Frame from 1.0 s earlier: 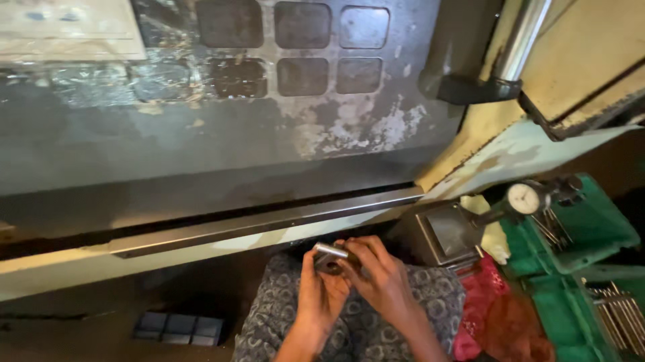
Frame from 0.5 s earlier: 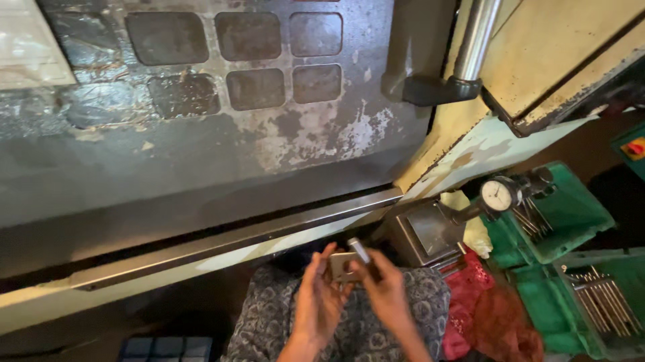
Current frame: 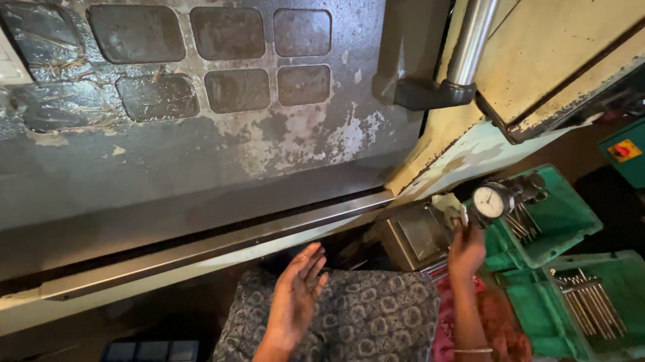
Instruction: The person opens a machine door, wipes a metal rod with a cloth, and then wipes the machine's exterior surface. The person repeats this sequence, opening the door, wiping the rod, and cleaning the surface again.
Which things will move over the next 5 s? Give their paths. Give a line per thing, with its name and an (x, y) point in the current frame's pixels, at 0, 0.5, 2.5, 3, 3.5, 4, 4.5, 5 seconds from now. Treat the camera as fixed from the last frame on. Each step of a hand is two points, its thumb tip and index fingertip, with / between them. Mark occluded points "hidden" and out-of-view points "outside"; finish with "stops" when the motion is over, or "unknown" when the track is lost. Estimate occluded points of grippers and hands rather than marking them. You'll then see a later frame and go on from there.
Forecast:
short shiny metal rod: (465, 215) (537, 240) hidden hidden hidden (482, 72) (480, 70) hidden
small metal gauge block with a hole: (453, 216) (451, 231) (451, 231) hidden hidden hidden hidden hidden
left hand: (300, 259)/(314, 247) (287, 256)/(298, 244) (178, 66)/(135, 12) (212, 73)/(174, 14) (215, 76)/(175, 16) (215, 76)/(177, 16) (215, 76)/(178, 17) (215, 70)/(178, 11)
right hand: (457, 223)/(464, 218) (529, 233)/(545, 232) unknown

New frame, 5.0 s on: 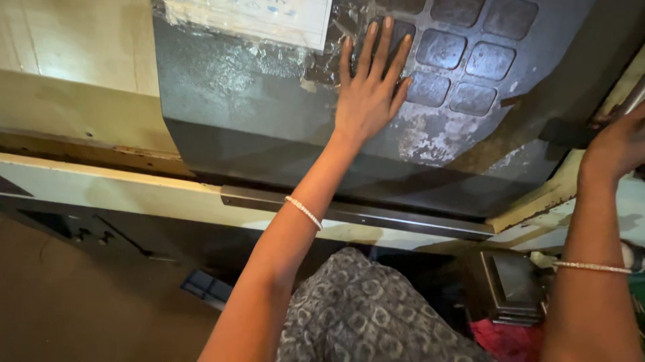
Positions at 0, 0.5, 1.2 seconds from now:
right hand: outside/(629, 93) outside/(630, 105) outside/(634, 117)

